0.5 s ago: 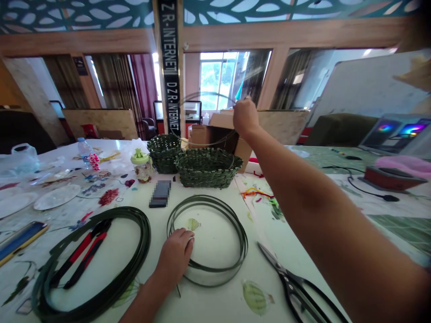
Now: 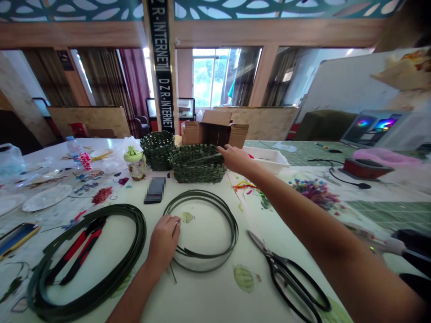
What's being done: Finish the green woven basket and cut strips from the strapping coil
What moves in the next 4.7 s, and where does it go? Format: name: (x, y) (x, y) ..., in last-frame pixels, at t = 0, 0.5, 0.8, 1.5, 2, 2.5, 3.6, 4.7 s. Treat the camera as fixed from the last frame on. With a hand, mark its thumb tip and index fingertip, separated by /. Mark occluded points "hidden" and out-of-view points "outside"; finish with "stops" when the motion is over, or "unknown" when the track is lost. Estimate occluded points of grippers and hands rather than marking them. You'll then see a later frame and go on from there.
thin green strapping loop: (201, 159) (211, 160) stops
wide green strapping strip: (201, 230) (199, 233) (202, 230) (206, 224) (211, 202) (193, 219) (203, 240) (202, 216)
thin green strapping coil: (201, 231) (201, 231) (201, 231) (205, 224) (207, 224) (206, 245) (242, 307) (207, 219)
left hand: (179, 222)/(183, 221) (178, 223)/(180, 221) (157, 214)/(156, 208) (180, 229)/(177, 221) (155, 215)/(155, 208) (158, 237)/(155, 226) (109, 256)/(117, 252) (171, 226)/(166, 220)
right hand: (223, 166)/(217, 155) (234, 256)/(221, 239) (225, 252)/(224, 254) (225, 258)/(226, 261) (270, 219)/(263, 221) (227, 245)/(221, 239) (250, 236)/(243, 233) (236, 224)/(241, 202)

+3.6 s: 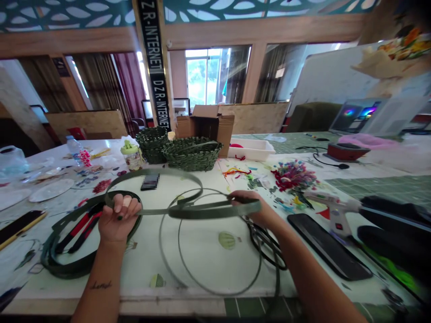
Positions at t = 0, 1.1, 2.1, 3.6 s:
wide green strapping strip: (189, 205) (192, 194) (196, 193) (192, 200)
thin green strapping coil: (215, 242) (194, 192) (196, 206) (196, 206)
black-handled scissors: (261, 237) (261, 237) (261, 237) (254, 230)
left hand: (109, 209)/(116, 213) (163, 201)/(160, 198) (161, 169)/(164, 167) (184, 206)/(184, 203)
right hand: (231, 203)/(226, 203) (222, 199)/(227, 182) (223, 208)/(225, 210) (259, 237)/(265, 229)

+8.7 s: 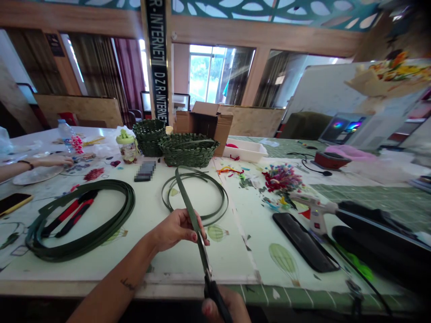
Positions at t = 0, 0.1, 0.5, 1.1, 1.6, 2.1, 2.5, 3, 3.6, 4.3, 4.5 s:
wide green strapping strip: (189, 202) (189, 202) (189, 203) (190, 203) (189, 200) (188, 195) (187, 192) (188, 191) (189, 193) (197, 198) (194, 196)
black-handled scissors: hidden hidden (212, 280) (213, 282) (210, 279) (234, 279) (256, 218) (262, 230) stops
left hand: (199, 240)/(201, 228) (200, 242)/(201, 228) (202, 247)/(202, 232) (203, 250)/(205, 234) (195, 216)/(200, 213) (175, 196)/(179, 193) (176, 192)/(179, 190) (181, 194)/(185, 196) (191, 206)/(189, 212) (181, 299)/(178, 306) (191, 268)/(191, 273)

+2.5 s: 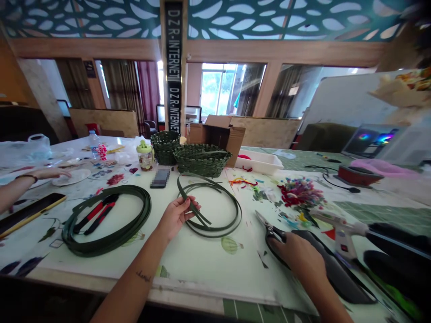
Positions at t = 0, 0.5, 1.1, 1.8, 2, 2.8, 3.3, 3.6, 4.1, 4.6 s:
wide green strapping strip: (202, 202) (203, 201) (204, 203) (211, 208) (208, 206) (210, 207) (210, 212) (203, 201) (205, 213) (210, 213)
black-handled scissors: (273, 233) (280, 242) stops
left hand: (192, 201)/(194, 200) (196, 204)/(199, 205) (205, 215)/(204, 222) (202, 303)/(197, 312) (208, 276)/(208, 282) (208, 207)/(210, 219) (155, 273)/(143, 306) (182, 258)/(195, 259) (177, 192)/(177, 201) (184, 207)/(179, 222)
right hand: (273, 238)/(282, 248) (200, 220)/(202, 231) (207, 221)/(206, 230) (238, 196)/(234, 198) (241, 194)/(236, 194) (212, 220)/(206, 222) (255, 194)/(251, 196) (235, 205)/(231, 206) (235, 238)/(230, 240) (204, 221)/(204, 230)

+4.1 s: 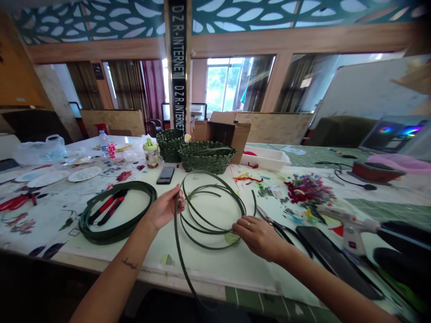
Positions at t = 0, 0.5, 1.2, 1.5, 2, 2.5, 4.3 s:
wide green strapping strip: (209, 206) (213, 206) (209, 202) (209, 204) (214, 203) (215, 188) (212, 201)
left hand: (181, 186)/(182, 195) (188, 200)/(184, 213) (190, 264)/(194, 273) (180, 195)/(180, 206) (205, 210)/(205, 227) outside outside
right hand: (238, 231)/(233, 233) (208, 214)/(207, 222) (241, 202)/(237, 202) (242, 231)/(234, 230) (211, 223)/(213, 230) (248, 182)/(246, 183) (255, 192)/(253, 194)

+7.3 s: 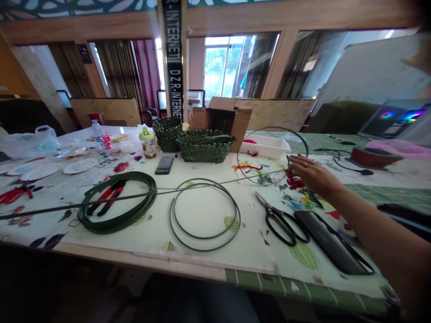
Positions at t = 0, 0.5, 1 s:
wide green strapping strip: (195, 185) (278, 148) (219, 145)
right hand: (293, 172)/(285, 172) (285, 167)/(277, 169) (243, 149)/(242, 157)

